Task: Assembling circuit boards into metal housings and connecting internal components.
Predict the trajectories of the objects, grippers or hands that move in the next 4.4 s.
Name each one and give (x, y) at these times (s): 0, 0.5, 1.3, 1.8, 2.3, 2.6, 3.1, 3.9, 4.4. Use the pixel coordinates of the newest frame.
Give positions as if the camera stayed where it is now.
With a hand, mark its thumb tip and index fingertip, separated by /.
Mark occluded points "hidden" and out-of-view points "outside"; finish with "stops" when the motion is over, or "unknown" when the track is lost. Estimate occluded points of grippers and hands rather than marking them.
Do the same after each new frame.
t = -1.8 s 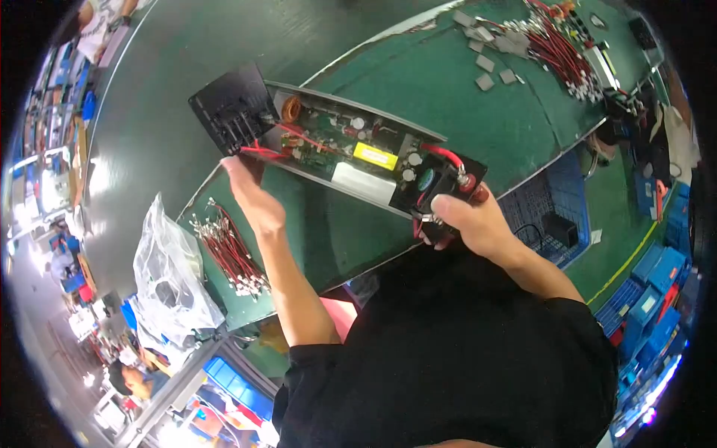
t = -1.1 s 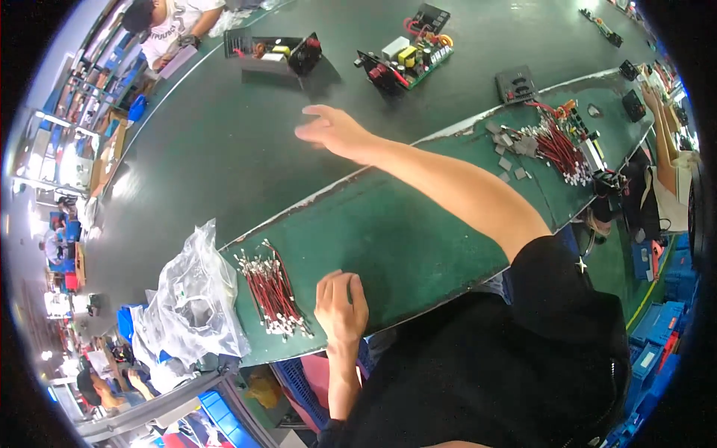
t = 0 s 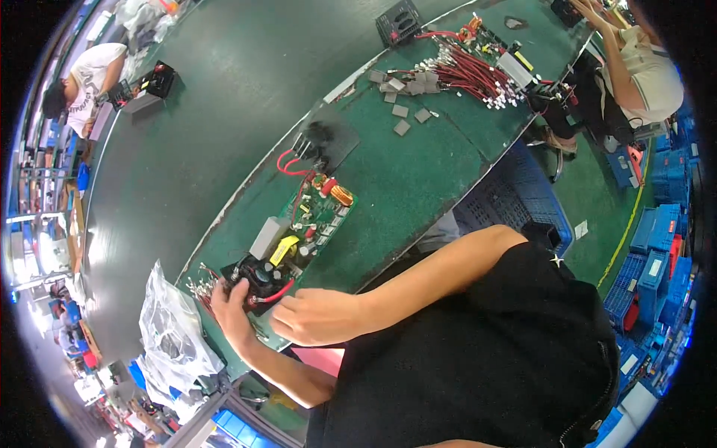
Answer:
small gray thermal pad: hidden (419, 116) (373, 222) (328, 235) (338, 222) (338, 222) (338, 222) hidden hidden
small gray thermal pad: hidden hidden (350, 271) (317, 280) (325, 250) (326, 229) hidden hidden hidden
small gray thermal pad: hidden hidden hidden hidden hidden hidden hidden (394, 108) (410, 165)
left hand: (243, 281)/(237, 271) (414, 139)/(404, 123) (349, 277)/(342, 265) (313, 286)/(308, 276) (320, 259)/(312, 252) (323, 235)/(318, 228) (329, 236)/(313, 221) (412, 130)/(406, 119) (405, 170)/(400, 167)
right hand: (296, 326)/(290, 311) (422, 121)/(425, 112) (375, 221)/(363, 218) (335, 236)/(312, 236) (347, 224)/(335, 174) (399, 195)/(408, 148) (418, 193)/(429, 154) (440, 174)/(443, 146) (420, 86)/(415, 79)

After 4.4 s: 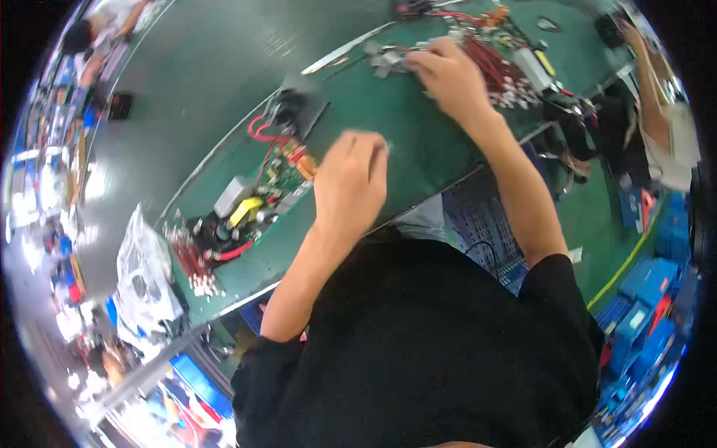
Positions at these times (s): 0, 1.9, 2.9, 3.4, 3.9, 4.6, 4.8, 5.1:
gray U-shaped metal housing: hidden hidden hidden hidden (578, 256) (201, 211) (167, 250) (148, 292)
left hand: (380, 152)/(374, 148) (308, 188)/(282, 162) (170, 245)/(146, 248) (152, 259)/(133, 241) (444, 255)/(454, 238) (198, 274)/(155, 250) (175, 279)/(144, 265) (142, 319)/(134, 299)
right hand: (422, 64)/(418, 55) (350, 177)/(343, 144) (496, 257)/(501, 256) (511, 262)/(514, 254) (566, 304)/(571, 297) (316, 281)/(314, 277) (271, 254)/(267, 279) (229, 232)/(225, 241)

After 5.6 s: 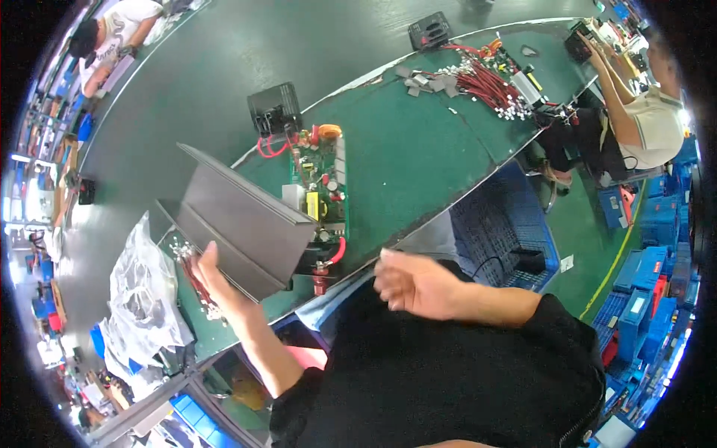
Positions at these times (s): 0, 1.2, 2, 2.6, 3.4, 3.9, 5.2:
green circuit board with black end panels: (317, 190) (416, 167) (445, 136) (466, 233) (429, 246) (438, 238) (440, 222)
gray U-shaped metal housing: (237, 224) (274, 221) (276, 204) stops
left hand: (226, 257)/(203, 242) (254, 246)/(218, 251) (305, 198)/(262, 191) (338, 169)/(331, 180) (321, 184)/(329, 158) (327, 216)/(319, 199) (331, 197)/(322, 188)
right hand: (386, 254)/(377, 268) (495, 199)/(494, 211) (524, 195)/(502, 163) (548, 293)/(523, 242) (496, 300)/(472, 260) (497, 302)/(472, 263) (504, 282)/(474, 253)

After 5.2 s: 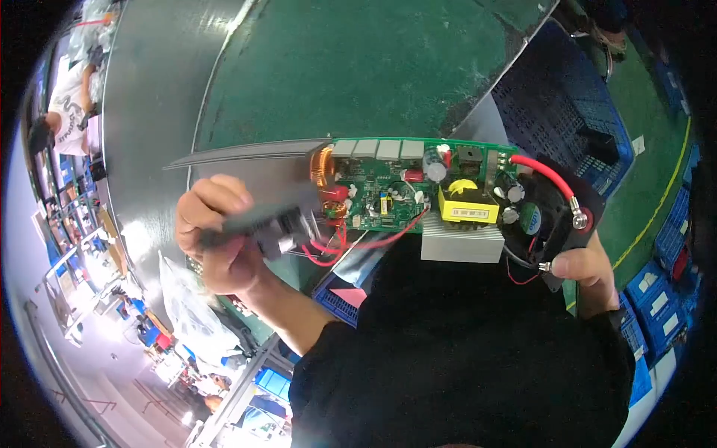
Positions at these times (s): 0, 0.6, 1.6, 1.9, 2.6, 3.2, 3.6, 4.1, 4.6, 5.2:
green circuit board with black end panels: (429, 193) (397, 227) (400, 239) (406, 230) (374, 237) (215, 234) (250, 197) (231, 204) (175, 195) (82, 58)
gray U-shaped metal housing: (263, 177) (258, 188) (234, 217) (234, 217) (255, 195) (268, 197) (263, 197) (248, 200) (203, 178) (85, 64)
left hand: (235, 229)/(221, 220) (188, 204)/(187, 202) (322, 236)/(295, 239) (330, 242)/(306, 231) (190, 201)/(193, 194) (189, 219)/(204, 201) (169, 150)/(167, 145) (164, 189)/(172, 188) (180, 221)/(211, 185) (255, 222)/(258, 220)
right hand: (558, 271)/(518, 191) (544, 269)/(513, 189) (544, 249)/(497, 171) (543, 251)/(499, 167) (514, 253)/(484, 192) (363, 232)/(392, 239) (378, 251)/(387, 243) (386, 264)/(394, 247) (333, 238)/(336, 210) (113, 103)/(133, 105)

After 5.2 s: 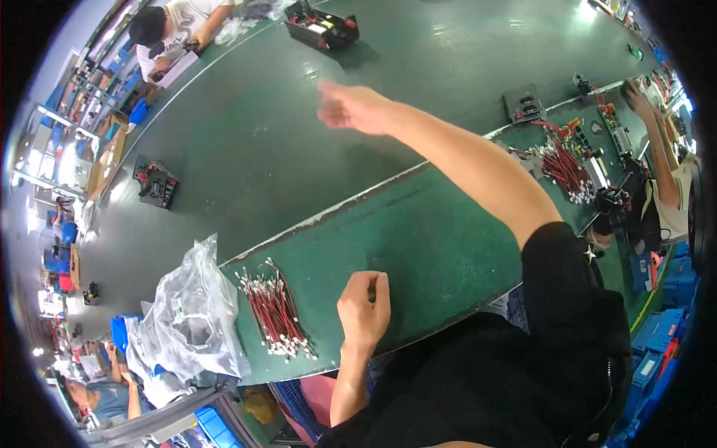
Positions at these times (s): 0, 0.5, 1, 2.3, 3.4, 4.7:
green circuit board with black end panels: hidden hidden hidden (572, 40) (533, 48) (399, 210)
left hand: (381, 276)/(379, 276) (404, 256)/(398, 257) (425, 247)/(415, 233) (424, 250)/(419, 238) (422, 250)/(415, 241) (293, 219)/(280, 191)
right hand: (321, 85)/(320, 103) (564, 205)/(558, 200) (607, 229)/(606, 229) (579, 84)/(585, 73) (488, 37)/(495, 40) (489, 246)/(492, 237)

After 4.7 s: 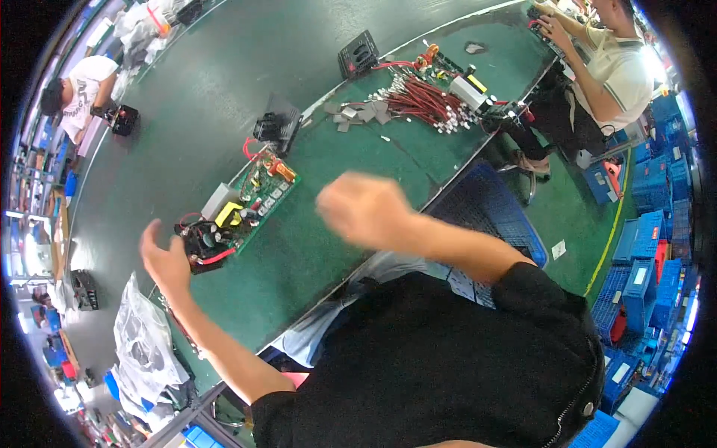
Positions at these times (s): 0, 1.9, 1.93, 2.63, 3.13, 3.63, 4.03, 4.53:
small gray thermal pad: hidden (281, 237) (281, 235) (263, 209) (262, 205) (262, 205) hidden hidden
small gray thermal pad: hidden hidden hidden (277, 248) (279, 247) (285, 221) (272, 203) (266, 205)
left hand: (169, 241)/(155, 222) (290, 256)/(280, 234) (289, 254)/(280, 233) (275, 252)/(274, 246) (278, 252)/(275, 246) (279, 231)/(272, 224) (269, 208)/(259, 199) (266, 215)/(242, 197)
right hand: (329, 214)/(329, 204) (302, 242)/(287, 232) (302, 239)/(287, 230) (278, 203)/(271, 199) (279, 205)/(262, 192) (296, 221)/(292, 212) (287, 198)/(276, 195) (285, 196)/(266, 181)

